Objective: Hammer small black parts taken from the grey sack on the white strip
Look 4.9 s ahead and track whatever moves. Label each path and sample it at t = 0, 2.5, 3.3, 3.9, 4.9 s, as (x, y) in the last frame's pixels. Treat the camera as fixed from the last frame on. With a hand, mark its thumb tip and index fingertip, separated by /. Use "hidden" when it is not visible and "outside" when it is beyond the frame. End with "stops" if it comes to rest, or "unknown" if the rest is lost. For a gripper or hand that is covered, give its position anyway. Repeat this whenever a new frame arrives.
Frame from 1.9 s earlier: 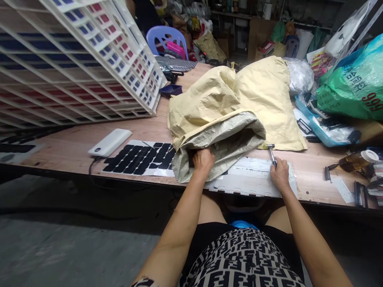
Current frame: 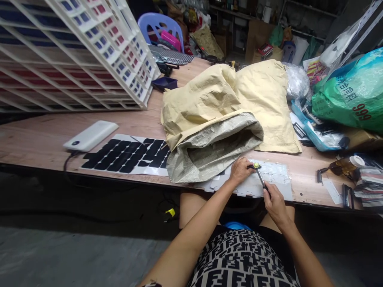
small hammer with yellow tip: (262, 180) (274, 159) (274, 160) (270, 179) (274, 160)
left hand: (256, 170)/(255, 165) (230, 145)/(228, 141) (255, 172)/(255, 166) stops
right hand: (266, 190)/(263, 181) (275, 165)/(276, 159) (277, 165)/(276, 160) (272, 186)/(269, 177) (275, 167)/(274, 160)

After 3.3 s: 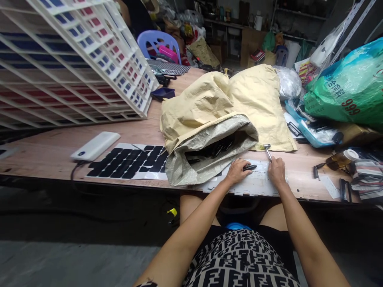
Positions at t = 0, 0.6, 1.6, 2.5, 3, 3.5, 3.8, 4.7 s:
small hammer with yellow tip: (270, 158) (266, 176) (269, 158) (270, 157) (270, 157) (270, 156) (270, 155) (273, 158)
left hand: (251, 171)/(251, 165) (251, 168)/(251, 165) (251, 168)/(251, 164) (248, 214)/(244, 214) (206, 150)/(198, 153) (206, 155)/(201, 153) (210, 153)/(205, 152) (249, 166)/(249, 163)
right hand: (272, 162)/(271, 158) (267, 183)/(265, 175) (270, 164)/(269, 158) (271, 160)/(271, 156) (271, 161)/(271, 156) (271, 161)/(272, 156) (271, 160)/(272, 155) (273, 166)/(271, 160)

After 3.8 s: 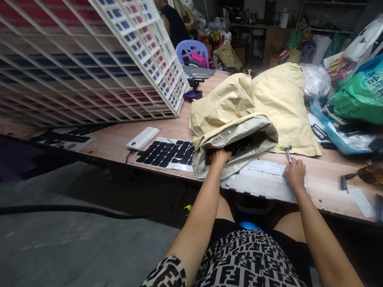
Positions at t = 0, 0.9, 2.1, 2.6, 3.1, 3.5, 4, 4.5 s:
small hammer with yellow tip: (290, 159) (292, 162) (282, 162) (288, 157) stops
small black part: hidden (266, 165) (267, 165) (265, 192) hidden hidden hidden hidden
small black part: hidden hidden hidden hidden hidden hidden (250, 158) (269, 166)
left hand: (230, 152)/(225, 151) (266, 169)/(267, 166) (267, 168)/(267, 165) (265, 194)/(266, 189) (263, 212)/(261, 207) (223, 159)/(224, 156) (250, 160)/(252, 159) (268, 169)/(269, 165)
right hand: (290, 164)/(291, 160) (292, 171)/(290, 165) (284, 171)/(282, 164) (288, 162)/(290, 156) (288, 162)/(290, 156) stops

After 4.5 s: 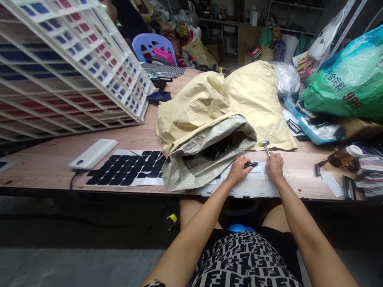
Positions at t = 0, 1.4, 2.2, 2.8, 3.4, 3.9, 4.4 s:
small hammer with yellow tip: (269, 155) (271, 154) (270, 153) (271, 153) (270, 154) (267, 173) (259, 175)
left hand: (251, 167)/(252, 163) (251, 166)/(252, 163) (244, 210)/(244, 208) (213, 154)/(206, 156) (254, 168)/(253, 164) stops
right hand: (270, 158)/(270, 155) (272, 156)/(272, 153) (272, 157)/(273, 153) (272, 157)/(272, 154) (272, 157)/(272, 154) (269, 181)/(266, 172) (264, 180)/(260, 174)

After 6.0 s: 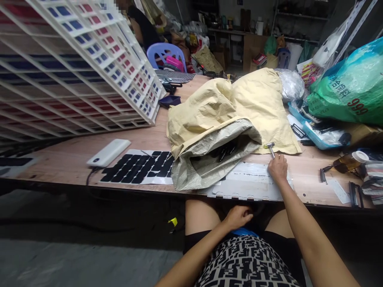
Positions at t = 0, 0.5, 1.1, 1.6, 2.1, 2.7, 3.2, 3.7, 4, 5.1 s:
small hammer with yellow tip: (274, 156) (273, 157) (273, 158) (273, 175) (270, 180) (277, 163) stops
small black part: hidden hidden (258, 170) (259, 170) (258, 169) (258, 170) (267, 210) hidden hidden hidden
left hand: (253, 218)/(254, 217) (225, 156)/(222, 156) (257, 173)/(257, 170) (257, 171)/(257, 168) (257, 171)/(258, 168) (257, 172)/(257, 168) (262, 214)/(264, 208) (242, 212)/(242, 216) (254, 217)/(257, 212) (234, 152)/(233, 148)
right hand: (273, 160)/(274, 156) (273, 161)/(274, 157) (274, 160)/(274, 156) (275, 181)/(273, 173) (272, 186)/(270, 175) (278, 169)/(277, 160) stops

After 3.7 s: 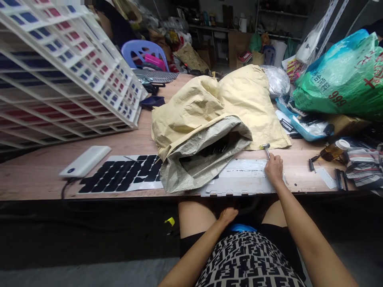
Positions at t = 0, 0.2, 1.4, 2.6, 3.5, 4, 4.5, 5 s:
small hammer with yellow tip: (269, 157) (269, 157) (268, 157) (265, 171) (269, 153) stops
small black part: hidden hidden (223, 147) (251, 164) (251, 164) (256, 216) hidden hidden
left hand: (239, 208)/(238, 212) (249, 210)/(253, 205) (226, 150)/(224, 145) (250, 166)/(251, 164) (251, 165)/(250, 163) (255, 218)/(254, 213) (249, 210)/(247, 207) (211, 152)/(209, 148)
right hand: (270, 161)/(270, 154) (270, 161)/(270, 154) (270, 162)/(270, 155) (267, 178)/(263, 169) (271, 157)/(269, 152) stops

